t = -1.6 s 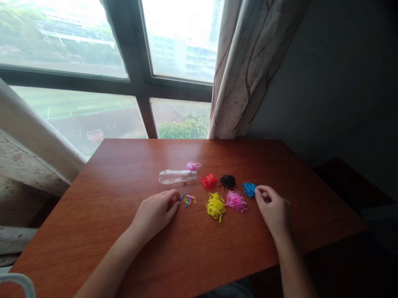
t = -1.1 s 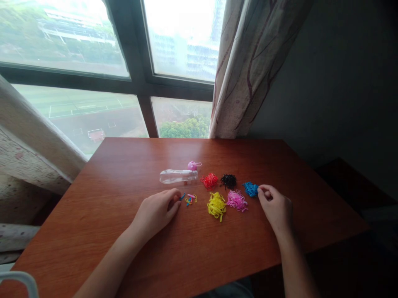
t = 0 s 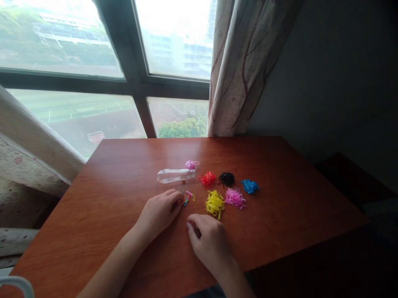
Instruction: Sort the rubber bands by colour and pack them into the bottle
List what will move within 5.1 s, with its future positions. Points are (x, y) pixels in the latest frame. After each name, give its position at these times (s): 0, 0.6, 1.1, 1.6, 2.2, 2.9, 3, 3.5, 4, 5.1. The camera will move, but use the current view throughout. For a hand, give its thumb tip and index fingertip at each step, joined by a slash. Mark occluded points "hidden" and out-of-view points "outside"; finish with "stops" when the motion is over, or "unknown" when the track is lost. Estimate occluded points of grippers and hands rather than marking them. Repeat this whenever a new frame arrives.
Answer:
blue rubber band: (186, 203) (186, 203) (186, 203) (186, 203) (186, 203) (221, 198) (241, 191) hidden hidden hidden
yellow rubber band: (185, 199) (198, 201) (212, 196) hidden hidden hidden hidden hidden hidden hidden
red rubber band: hidden hidden hidden (186, 198) (186, 198) (186, 198) (186, 198) (186, 198) (186, 198) (193, 191)
left hand: (180, 202)/(181, 205) (191, 202)/(193, 204) (208, 199)/(211, 199) (180, 192)/(179, 195) (175, 201)/(177, 201) (175, 201)/(178, 201) (175, 200)/(178, 201) (175, 200)/(178, 200) (176, 201)/(179, 201) (187, 194)/(188, 195)
right hand: (193, 224)/(188, 227) (192, 225)/(188, 229) (192, 224)/(189, 229) (192, 226)/(187, 228) (187, 210)/(188, 208) (227, 203)/(225, 203) (244, 194)/(244, 195) (257, 185)/(256, 185) (212, 204)/(207, 205) (194, 221)/(188, 223)

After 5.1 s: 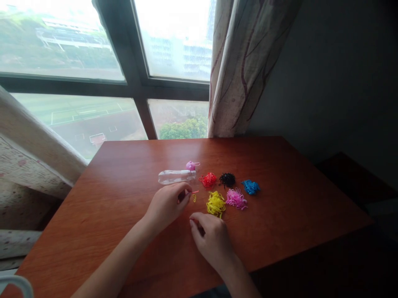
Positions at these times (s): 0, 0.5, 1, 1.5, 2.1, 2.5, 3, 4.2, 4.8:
blue rubber band: (182, 197) (182, 197) (182, 197) (182, 197) (184, 200) (187, 204) (186, 211) hidden hidden
red rubber band: (195, 192) (207, 174) hidden hidden hidden hidden hidden hidden hidden
left hand: (188, 195)/(189, 196) (203, 175)/(203, 176) (204, 177)/(200, 182) (180, 189)/(177, 194) (181, 200)/(184, 206) (179, 200)/(183, 204) (178, 200)/(181, 202) stops
right hand: (196, 222)/(190, 224) (195, 222)/(189, 223) (195, 221)/(190, 223) (195, 222)/(190, 225) (196, 221)/(190, 222) (187, 214)/(190, 213) (194, 213)/(192, 216) (262, 188)/(261, 191) (207, 213)/(202, 217)

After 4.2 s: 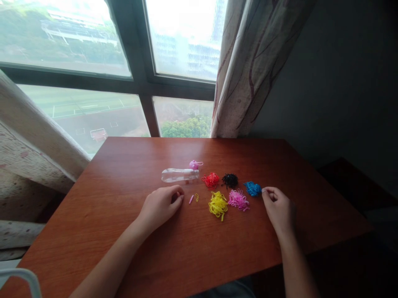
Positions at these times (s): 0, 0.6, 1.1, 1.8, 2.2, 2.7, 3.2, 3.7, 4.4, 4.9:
pink rubber band: (192, 199) (192, 199) (192, 199) (191, 197) (222, 196) (244, 198) hidden hidden hidden hidden
yellow rubber band: (197, 198) (197, 198) (197, 198) (197, 198) (197, 198) (197, 198) (197, 197) (203, 199) (216, 200) hidden
left hand: (180, 196)/(182, 199) (181, 198)/(182, 200) (187, 204)/(186, 203) (185, 199)/(186, 201) (185, 199)/(186, 201) (185, 199)/(185, 201) (194, 196)/(197, 194) (197, 199)/(198, 201) (214, 204)/(216, 203) (182, 174)/(181, 169)
right hand: (264, 190)/(263, 192) (209, 212)/(204, 216) (202, 219)/(198, 223) (193, 202)/(192, 205) (224, 202)/(221, 205) (249, 199)/(246, 200) (219, 217)/(213, 217) (211, 225)/(204, 225) (209, 226)/(206, 234) (206, 226)/(201, 229)

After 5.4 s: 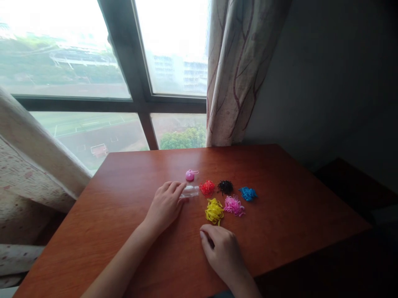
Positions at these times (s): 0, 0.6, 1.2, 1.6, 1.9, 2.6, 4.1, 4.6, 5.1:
clear plastic bottle: (185, 193) (178, 197) (185, 202) (182, 202) (182, 218) stops
left hand: (182, 197)/(187, 185) (185, 201)/(183, 187) (187, 209)/(189, 196) (187, 210)/(188, 197) (187, 226)/(187, 210) stops
right hand: (205, 233)/(200, 237) (205, 232)/(200, 233) (206, 237)/(197, 227) (209, 248)/(205, 259) (220, 239)/(212, 243) (245, 210)/(236, 200) (240, 224)/(230, 224) (232, 211)/(223, 205) (226, 203)/(218, 204)

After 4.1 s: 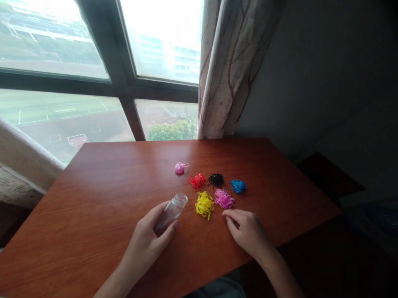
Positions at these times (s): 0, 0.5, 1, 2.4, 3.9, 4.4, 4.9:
right hand: (230, 217)/(220, 217) (222, 204)/(214, 198) (216, 197)/(209, 198) (204, 190)/(196, 188) (235, 215)/(225, 209) (234, 218)/(222, 207) (219, 219)/(214, 206)

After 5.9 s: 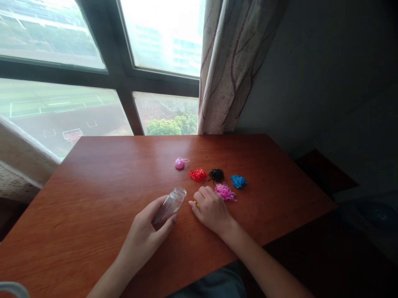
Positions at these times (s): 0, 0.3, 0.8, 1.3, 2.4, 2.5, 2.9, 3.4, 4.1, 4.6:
clear plastic bottle: (170, 208) (170, 207) (172, 207) (188, 211) (196, 212) (196, 213) (196, 211) stops
bunch of yellow rubber bands: (198, 204) (205, 199) (217, 188) (215, 185) (216, 191) (216, 191) (217, 190) (216, 195) (214, 192) (214, 192)
left hand: (176, 214)/(175, 198) (177, 215)/(176, 199) (176, 215)/(176, 201) (187, 219)/(191, 206) (191, 223)/(198, 211) (192, 222)/(198, 212) (193, 222)/(198, 212) (193, 221)/(198, 215) (196, 219)/(199, 211) (196, 218)/(200, 207)
right hand: (192, 202)/(196, 204) (189, 203)/(195, 206) (210, 177)/(212, 190) (215, 168)/(216, 176) (223, 167)/(219, 176) (223, 167)/(219, 176) (225, 167)/(220, 178) (222, 170)/(217, 178) (225, 170)/(216, 184) (223, 171)/(216, 182)

